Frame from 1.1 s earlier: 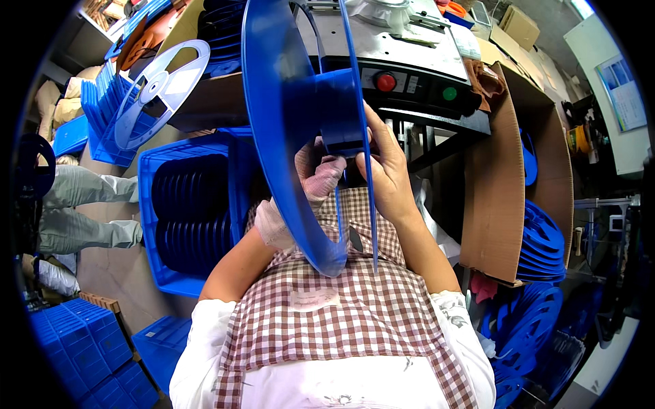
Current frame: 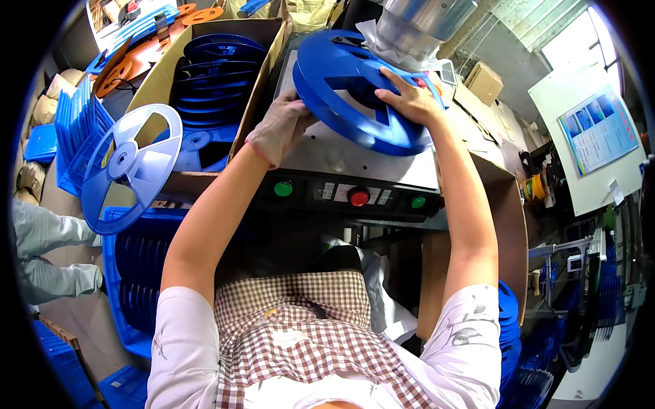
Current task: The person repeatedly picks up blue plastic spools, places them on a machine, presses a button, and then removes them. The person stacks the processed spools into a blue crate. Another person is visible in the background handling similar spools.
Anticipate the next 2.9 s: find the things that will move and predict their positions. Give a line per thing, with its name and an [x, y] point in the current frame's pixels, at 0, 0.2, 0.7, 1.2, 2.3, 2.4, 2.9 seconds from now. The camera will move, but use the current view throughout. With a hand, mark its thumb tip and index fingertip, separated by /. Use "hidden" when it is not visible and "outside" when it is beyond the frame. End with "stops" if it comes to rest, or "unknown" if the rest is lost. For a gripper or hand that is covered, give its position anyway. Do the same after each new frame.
left hand: [313, 100]/[318, 88] [305, 123]/[314, 106] [275, 198]/[282, 174] [288, 229]/[297, 213] [325, 134]/[329, 132] [326, 131]/[333, 130] [333, 126]/[342, 132]
right hand: [375, 96]/[384, 68] [375, 99]/[385, 74] [406, 107]/[416, 86] [374, 95]/[378, 71] [374, 96]/[378, 73] [375, 96]/[380, 73] [377, 99]/[383, 77]

